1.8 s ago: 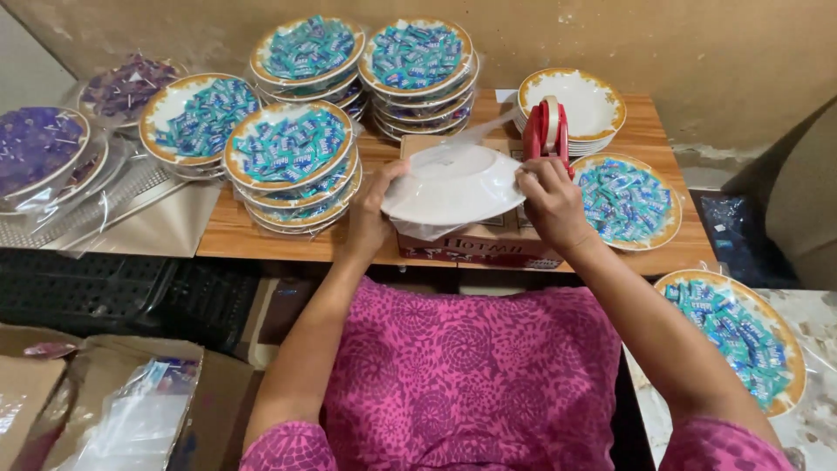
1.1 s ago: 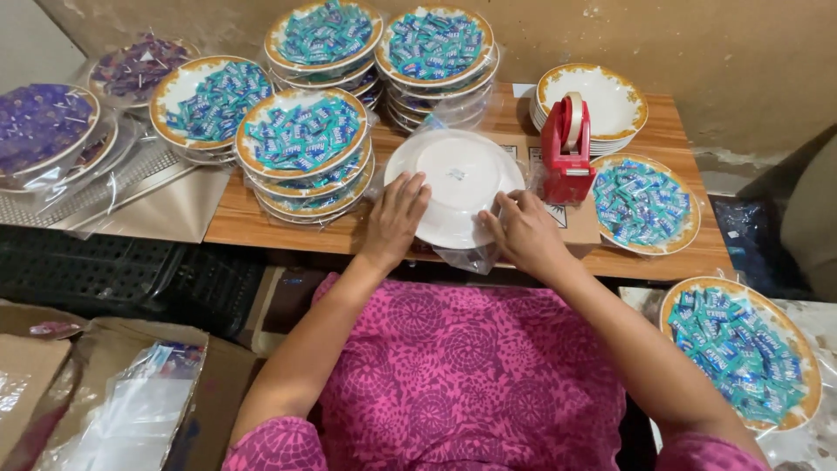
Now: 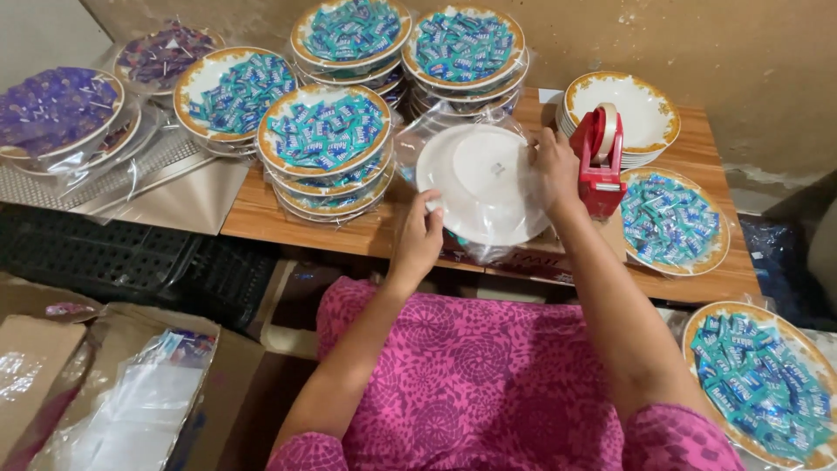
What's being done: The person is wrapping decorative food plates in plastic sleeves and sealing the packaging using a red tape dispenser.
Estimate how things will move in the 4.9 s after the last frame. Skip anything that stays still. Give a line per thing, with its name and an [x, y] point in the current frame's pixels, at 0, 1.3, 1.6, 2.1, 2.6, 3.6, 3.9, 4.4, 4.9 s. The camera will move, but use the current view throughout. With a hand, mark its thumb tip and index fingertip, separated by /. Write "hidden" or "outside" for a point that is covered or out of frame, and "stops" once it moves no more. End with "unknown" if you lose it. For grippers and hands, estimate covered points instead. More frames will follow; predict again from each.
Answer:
white plate in clear plastic sleeve: [484, 184] [493, 178] [496, 181] [500, 183] stops
left hand: [439, 209]/[439, 192] [426, 188]/[423, 185] [427, 199]/[392, 157] [455, 204]/[448, 207] [452, 200]/[439, 207] [445, 125]/[450, 100] [485, 221]/[508, 200] [469, 213]/[474, 186] [416, 249]/[435, 256]
right hand: [530, 152]/[535, 143] [531, 165]/[520, 184] [573, 233]/[535, 206] [539, 229]/[535, 222] [554, 215]/[543, 211] [564, 229]/[562, 231] [562, 214]/[558, 216] [554, 240]/[556, 206] [588, 269]/[572, 249]

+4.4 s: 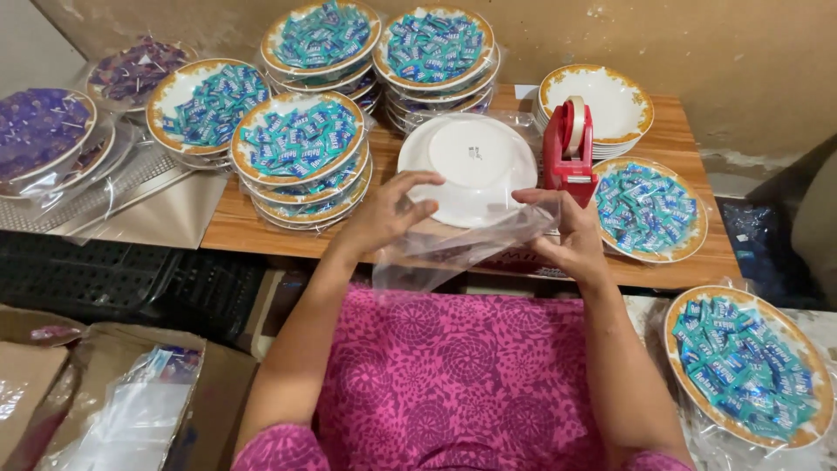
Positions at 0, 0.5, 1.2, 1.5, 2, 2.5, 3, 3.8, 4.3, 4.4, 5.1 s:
left hand: [436, 213]/[442, 186] [384, 252]/[402, 258] [372, 266]/[393, 260] [376, 291]/[401, 286] [365, 221]/[396, 200] [448, 224]/[457, 221] [405, 212]/[389, 177] [464, 237]/[467, 228] [477, 256]/[474, 229] [496, 336]/[489, 254] [441, 287]/[449, 273]
right hand: [524, 236]/[523, 201] [555, 263]/[538, 244] [557, 280]/[544, 263] [542, 305]/[533, 298] [547, 292]/[539, 233] [520, 255]/[507, 230] [521, 254]/[508, 240] [531, 282]/[514, 272] [528, 298]/[515, 289] [526, 297]/[512, 288] [490, 262]/[481, 223]

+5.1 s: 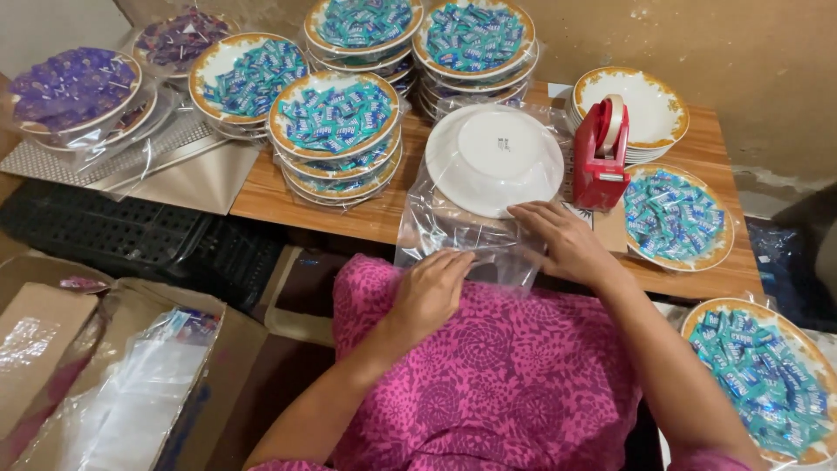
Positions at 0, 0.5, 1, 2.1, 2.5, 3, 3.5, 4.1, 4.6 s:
left hand: [463, 273]/[473, 260] [465, 269]/[469, 263] [464, 203]/[464, 180] [451, 118]/[455, 103] [457, 97]/[460, 94] [472, 98]/[442, 91] [454, 77]/[442, 66] [478, 256]/[481, 248] [465, 234]/[455, 236]
right hand: [515, 252]/[510, 212] [534, 232]/[518, 216] [553, 232]/[538, 223] [545, 231]/[533, 229] [551, 236]/[532, 233] [549, 239]/[536, 239] [561, 236]/[541, 235] [567, 225]/[550, 205] [552, 207]/[542, 199]

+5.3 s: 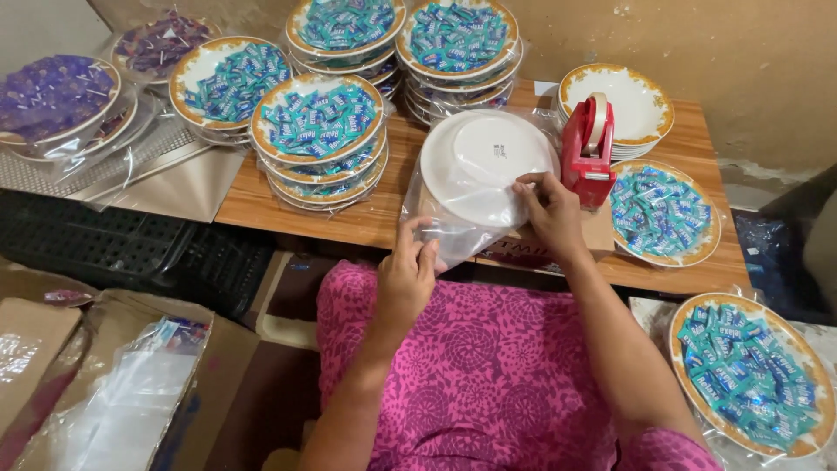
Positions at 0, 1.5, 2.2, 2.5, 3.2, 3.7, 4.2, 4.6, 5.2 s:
left hand: [435, 243]/[434, 225] [444, 213]/[450, 208] [458, 198]/[461, 199] [468, 188]/[474, 190] [476, 170]/[480, 182] [460, 178]/[458, 181] [457, 189]/[460, 162] [462, 190]/[459, 166] [519, 275]/[481, 199]
right hand: [516, 186]/[519, 183] [505, 223]/[498, 180] [492, 228]/[505, 227] [491, 213]/[501, 223] [505, 202]/[486, 209] [495, 264]/[485, 231] [498, 256]/[496, 234] [504, 252]/[496, 217] [537, 210]/[538, 209]

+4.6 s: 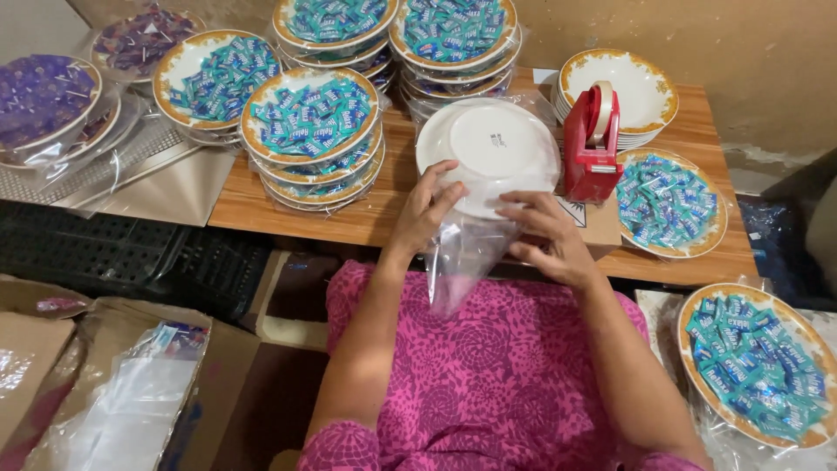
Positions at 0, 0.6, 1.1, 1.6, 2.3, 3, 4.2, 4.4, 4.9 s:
left hand: [461, 190]/[457, 164] [523, 278]/[482, 198] [470, 260]/[479, 250] [441, 267]/[431, 228] [458, 288]/[453, 243] [454, 283]/[462, 269] [477, 308]/[487, 274] [430, 239]/[440, 220] [430, 226]/[407, 179]
right hand: [506, 252]/[497, 216] [539, 207]/[539, 207] [542, 197]/[532, 177] [527, 182]/[520, 173] [528, 195]/[521, 158] [524, 184]/[513, 178] [525, 212]/[515, 179] [535, 216]/[525, 217] [554, 213]/[541, 221]

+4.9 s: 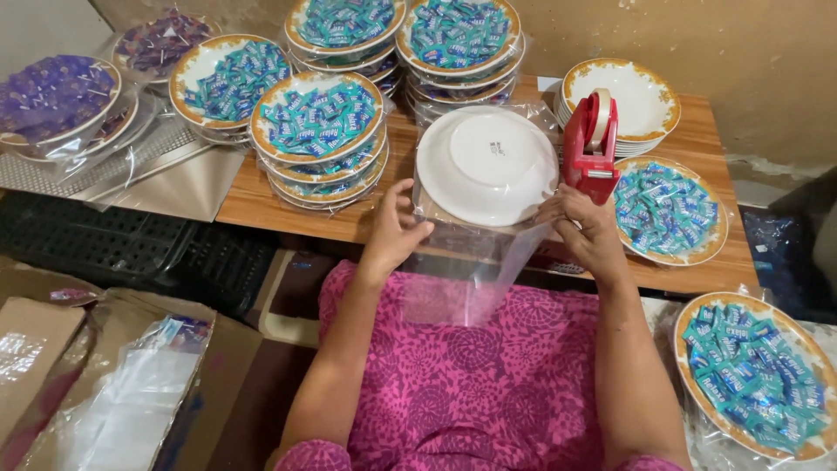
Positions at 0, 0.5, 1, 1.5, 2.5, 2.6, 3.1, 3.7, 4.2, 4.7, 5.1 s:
left hand: [430, 228]/[409, 182] [478, 218]/[485, 219] [491, 254]/[496, 247] [457, 271]/[456, 264] [444, 256]/[451, 206] [390, 215]/[408, 184] [426, 222]/[442, 216] [447, 206]/[452, 191] [451, 167]/[459, 178] [469, 161]/[471, 181] [455, 161]/[460, 186]
right hand: [552, 218]/[540, 226] [553, 219]/[543, 231] [531, 212]/[521, 209] [522, 186]/[514, 179] [486, 236]/[471, 203] [490, 238]/[474, 203] [483, 240]/[474, 220] [484, 240]/[476, 220] [486, 220]/[482, 237] [503, 209]/[489, 214] [520, 189]/[487, 201]

